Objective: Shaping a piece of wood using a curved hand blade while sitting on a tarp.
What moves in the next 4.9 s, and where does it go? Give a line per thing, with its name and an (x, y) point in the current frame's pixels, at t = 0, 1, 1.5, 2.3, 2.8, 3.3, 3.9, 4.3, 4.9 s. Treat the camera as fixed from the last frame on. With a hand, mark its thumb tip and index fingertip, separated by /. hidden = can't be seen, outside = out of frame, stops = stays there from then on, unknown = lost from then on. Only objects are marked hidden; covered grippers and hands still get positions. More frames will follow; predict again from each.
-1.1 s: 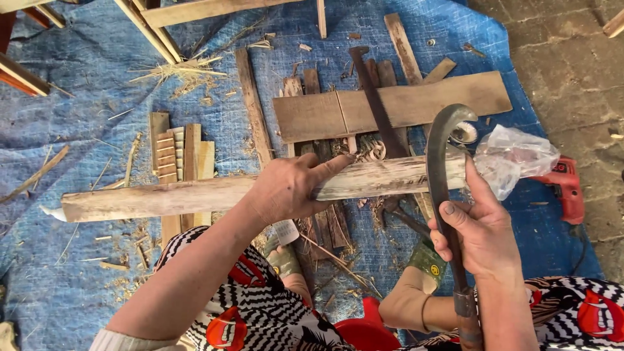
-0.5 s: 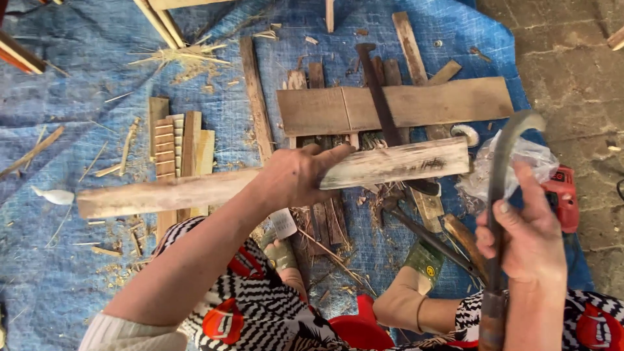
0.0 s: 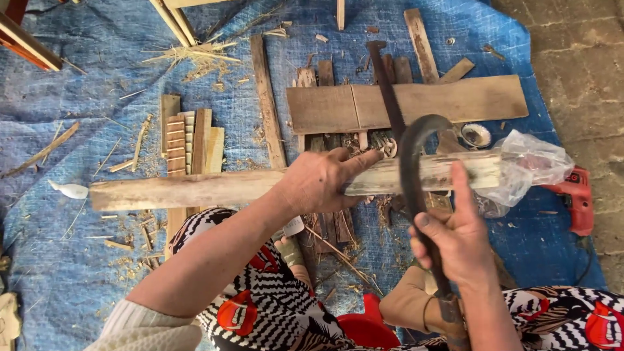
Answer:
long weathered wooden plank: (278, 184) (303, 44) (328, 84) (272, 129) (282, 114) (298, 127) (292, 128) (287, 124) (293, 128)
curved hooked blade with wooden handle: (426, 239) (410, 249) (440, 262) (366, 238) (373, 222) (292, 191) (288, 193) (286, 199) (291, 198)
left hand: (363, 196)/(380, 152) (322, 114)/(293, 36) (356, 100)/(329, 90) (219, 91)/(244, 78) (171, 79)/(208, 46) (217, 109)/(201, 74) (217, 112)/(193, 82) (216, 104)/(200, 67) (220, 110)/(198, 75)
right hand: (420, 221)/(456, 161) (401, 234)/(417, 207) (435, 233)/(443, 215) (354, 241)/(359, 226) (374, 236)/(372, 196) (302, 204)/(284, 164) (298, 209)/(283, 174) (303, 214)/(290, 175) (301, 218)/(285, 180)

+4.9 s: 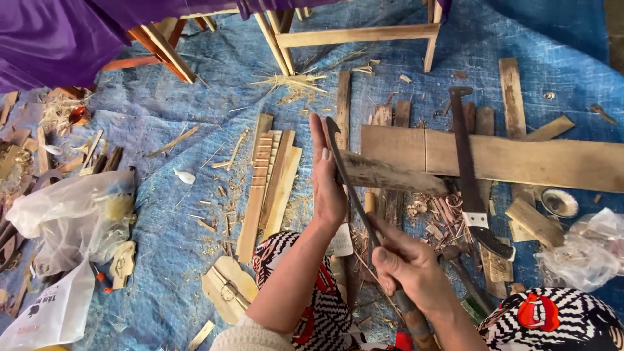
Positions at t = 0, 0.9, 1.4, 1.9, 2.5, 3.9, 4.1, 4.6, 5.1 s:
long weathered wooden plank: (386, 175) (381, 174) (376, 169) (372, 183) (375, 175) (373, 182) (368, 185) (367, 175) (366, 181)
curved hooked blade with wooden handle: (371, 234) (370, 235) (383, 240) (405, 250) (369, 237) (370, 242) (377, 244) (370, 232) (368, 235)
right hand: (377, 256)/(368, 216) (379, 262)/(368, 221) (384, 251)/(378, 213) (397, 237)/(392, 209) (376, 262)/(368, 221) (374, 262)/(366, 222) (381, 254)/(376, 218) (375, 256)/(365, 218) (376, 252)/(370, 216)

